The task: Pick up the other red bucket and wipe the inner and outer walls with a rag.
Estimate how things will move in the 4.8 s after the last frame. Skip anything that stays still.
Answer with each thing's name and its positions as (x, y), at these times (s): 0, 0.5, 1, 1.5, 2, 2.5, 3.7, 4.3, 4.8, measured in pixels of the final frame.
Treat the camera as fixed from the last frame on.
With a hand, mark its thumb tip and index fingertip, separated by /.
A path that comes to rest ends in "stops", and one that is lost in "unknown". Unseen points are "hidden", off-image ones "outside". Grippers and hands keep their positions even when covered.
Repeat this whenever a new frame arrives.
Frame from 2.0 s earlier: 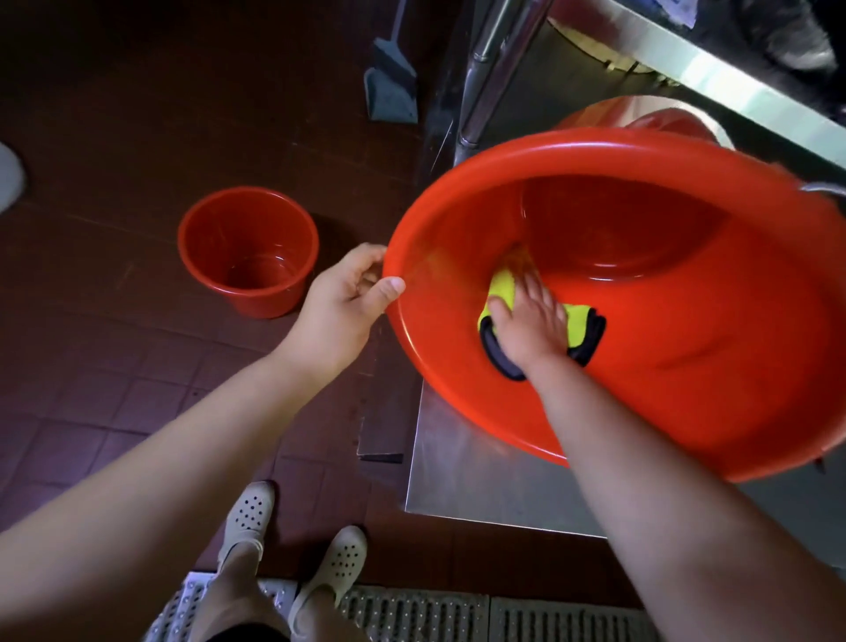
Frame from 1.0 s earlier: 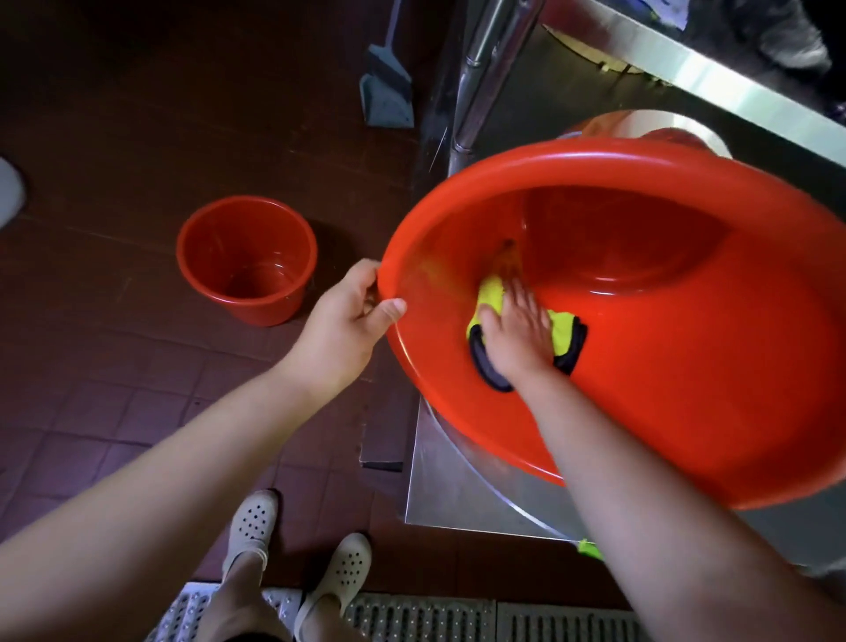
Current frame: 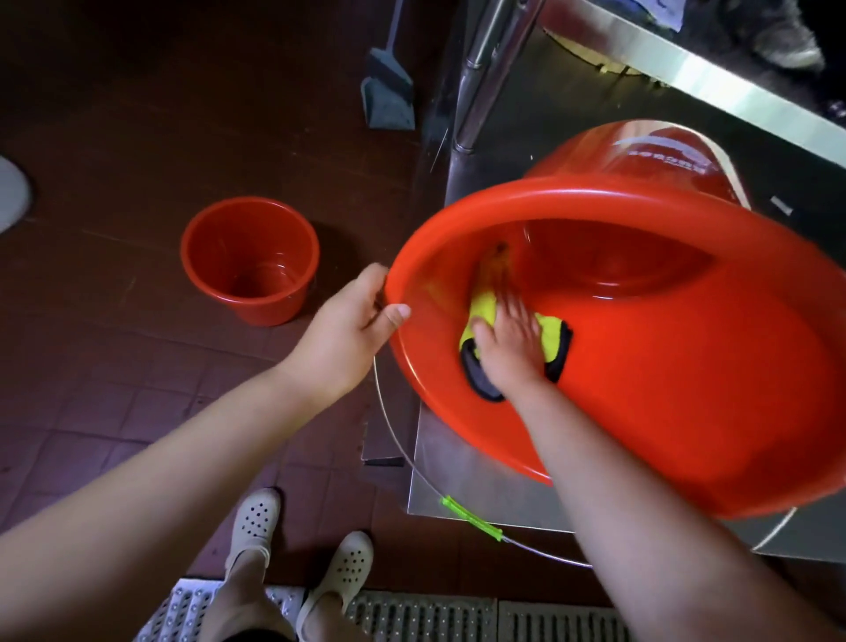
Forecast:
large red bucket: (628, 324) (620, 330) (626, 340) (611, 320) (619, 329) (605, 306) (603, 321) (615, 346) (619, 348)
yellow and gray rag: (513, 344) (533, 347) (494, 364) (549, 333) (462, 374) (550, 320) (549, 328) (456, 377) (556, 338)
left hand: (407, 302)/(402, 299) (398, 362)/(401, 358) (391, 299)/(397, 292) (384, 340)/(394, 320) (386, 334)/(387, 318) (384, 259)/(386, 233) (383, 259)/(373, 232) (386, 344)/(382, 334) (404, 283)/(368, 251)
right hand: (474, 318)/(495, 286) (490, 312)/(515, 284) (457, 349)/(474, 296) (506, 299)/(525, 284) (421, 369)/(444, 310) (509, 293)/(529, 263) (504, 296)/(527, 270) (406, 374)/(436, 311) (516, 307)/(540, 277)

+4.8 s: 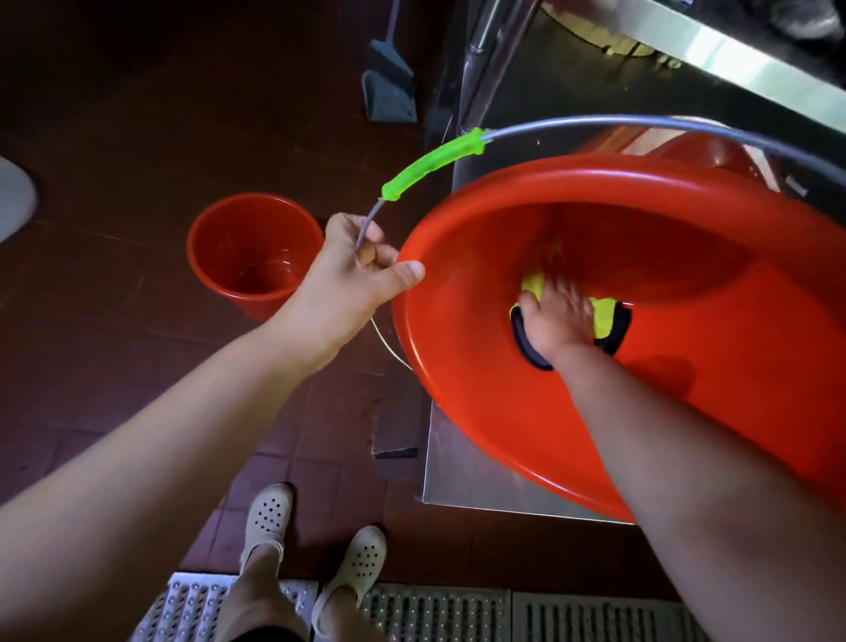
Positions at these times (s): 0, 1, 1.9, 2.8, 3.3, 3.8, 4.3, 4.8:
large red bucket: (641, 324) (638, 307) (635, 305) (632, 310) (634, 304) (652, 340) (652, 337) (655, 366)
yellow and gray rag: (568, 323) (557, 316) (508, 336) (485, 368) (571, 321) (495, 375) (577, 335) (486, 382)
left hand: (417, 265)/(379, 233) (425, 254)/(408, 210) (417, 290)/(404, 273) (408, 352)/(411, 327) (415, 324)/(408, 299) (419, 359)/(428, 335) (426, 323)/(425, 297) (416, 349)/(423, 324)
right hand: (527, 293)/(551, 262) (516, 288)/(534, 270) (463, 317)/(484, 276) (432, 364)/(452, 303) (525, 290)/(546, 273) (447, 371)/(472, 310) (532, 300)/(558, 277) (434, 395)/(454, 326)

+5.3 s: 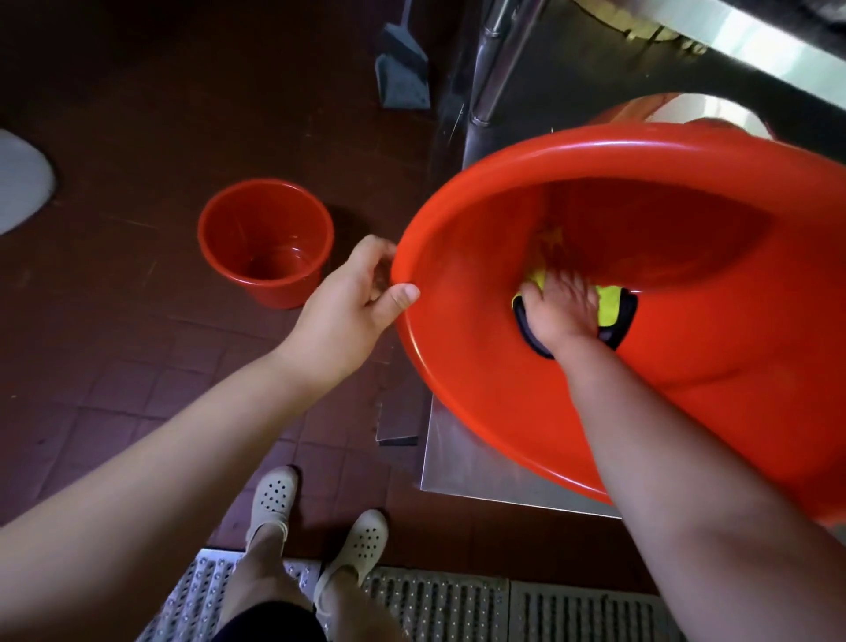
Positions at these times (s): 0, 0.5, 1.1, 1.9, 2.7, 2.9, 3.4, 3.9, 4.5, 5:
large red bucket: (641, 304) (644, 325) (682, 338) (809, 286) (688, 199) (666, 166) (660, 149) (748, 178) (657, 268) (723, 203)
yellow and gray rag: (574, 315) (495, 367) (592, 330) (594, 417) (528, 307) (505, 312) (484, 290) (532, 304) (470, 345) (496, 315)
left hand: (417, 282)/(405, 260) (423, 366)/(429, 344) (456, 294)/(461, 285) (507, 132)/(505, 156) (450, 53)/(428, 33) outside (497, 10)/outside (494, 142)/outside (564, 83)/outside (476, 135)/outside
right hand: (530, 282)/(551, 270) (442, 358)/(472, 295) (553, 299)/(576, 275) (545, 388)/(527, 345) (538, 282)/(533, 263) (543, 303)/(523, 288) (469, 341)/(436, 302) (484, 317)/(484, 273) (473, 392)/(438, 378) (463, 355)/(437, 322)

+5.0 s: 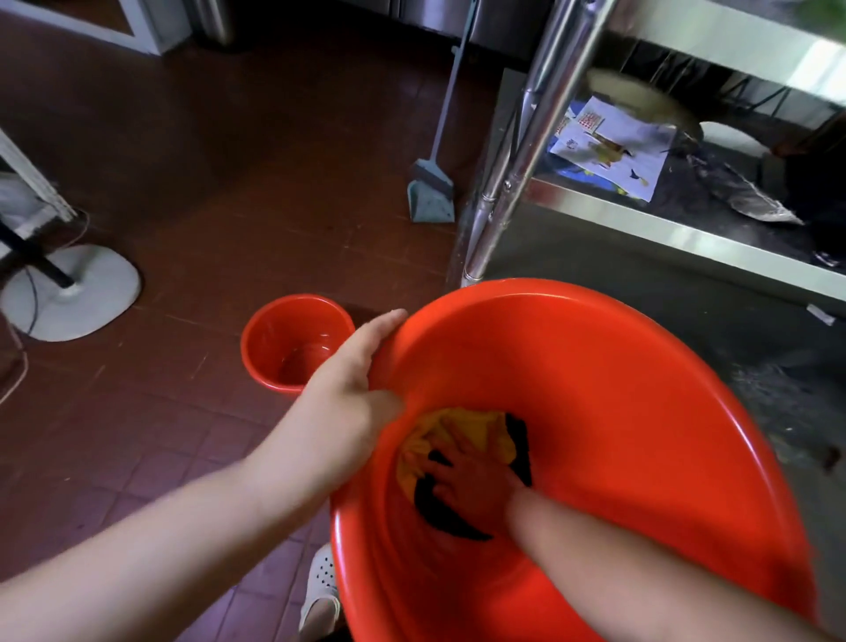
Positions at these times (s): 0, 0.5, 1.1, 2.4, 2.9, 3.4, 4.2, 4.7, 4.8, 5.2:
large red bucket: (562, 477) (525, 477) (563, 444) (541, 450) (554, 449) (578, 465) (573, 448) (600, 481) (612, 488) (546, 465)
yellow and gray rag: (465, 470) (434, 498) (468, 452) (488, 452) (498, 483) (513, 414) (482, 311) (548, 307) (585, 316) (494, 308)
left hand: (398, 404)/(414, 302) (472, 334)/(499, 274) (406, 357)/(418, 277) (379, 354)/(421, 271) (389, 348)/(432, 266) (434, 342)/(443, 285) (434, 357)/(447, 308) (430, 369)/(446, 312) (436, 378)/(447, 324) (453, 327)/(449, 227)
right hand: (432, 509)/(414, 473) (443, 552)/(415, 530) (444, 500)/(427, 466) (469, 461)/(442, 423) (529, 510)/(493, 504) (500, 401)/(475, 365) (485, 347)/(455, 233) (549, 324)/(562, 256) (568, 327)/(603, 271) (514, 335)/(504, 265)

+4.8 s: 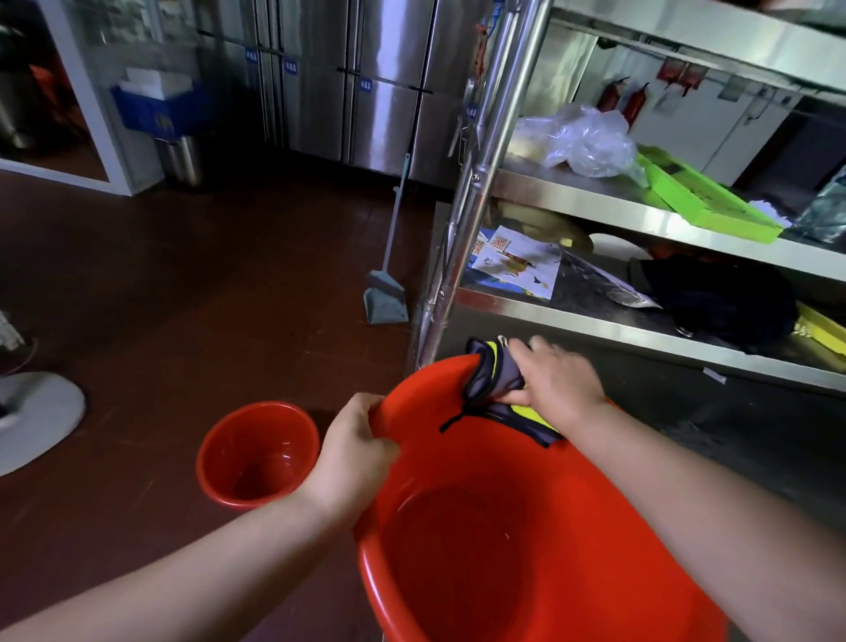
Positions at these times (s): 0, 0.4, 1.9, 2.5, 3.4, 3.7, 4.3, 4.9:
large red bucket: (529, 516) (483, 515) (524, 511) (499, 524) (521, 512) (512, 522) (557, 605) (557, 605)
yellow and gray rag: (505, 389) (434, 390) (542, 389) (467, 380) (622, 458) (654, 502) outside outside
left hand: (389, 448)/(394, 403) (401, 408)/(392, 331) (409, 416)/(390, 395) (422, 392)/(416, 376) (436, 401)/(416, 390) (417, 432)/(394, 422) (542, 526)/(483, 474) outside
right hand: (494, 399)/(512, 353) (453, 411)/(438, 355) (530, 393)/(552, 349) (475, 392)/(471, 339) (626, 466)/(656, 403) (705, 529)/(667, 439) outside outside

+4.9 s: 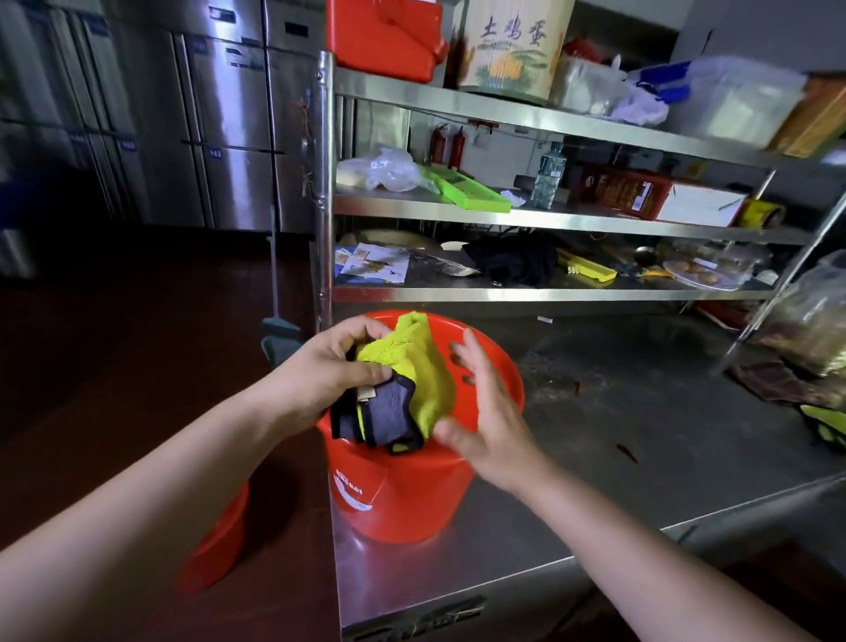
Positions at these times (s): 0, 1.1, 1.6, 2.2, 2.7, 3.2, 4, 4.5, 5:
large red bucket: (416, 426) (392, 429) (388, 463) (388, 452) (400, 448) (397, 441) (388, 440) (374, 437) (395, 439)
yellow and gray rag: (394, 384) (476, 471) (399, 412) (390, 412) (403, 388) (413, 425) (388, 369) (374, 466) (388, 367)
left hand: (390, 375)/(393, 347) (378, 406)/(361, 396) (362, 330)/(356, 348) (362, 327)/(367, 331) (374, 322)/(384, 327) (362, 322)/(374, 324) (335, 327)/(338, 335) (359, 316)/(360, 323) (342, 329)/(349, 336)
right hand: (426, 415)/(461, 330) (459, 434)/(465, 422) (379, 374)/(382, 336) (363, 417)/(366, 377) (375, 395)/(372, 354) (384, 447)/(368, 400) (361, 378)/(352, 341) (343, 522)/(325, 445) (360, 380)/(355, 337)

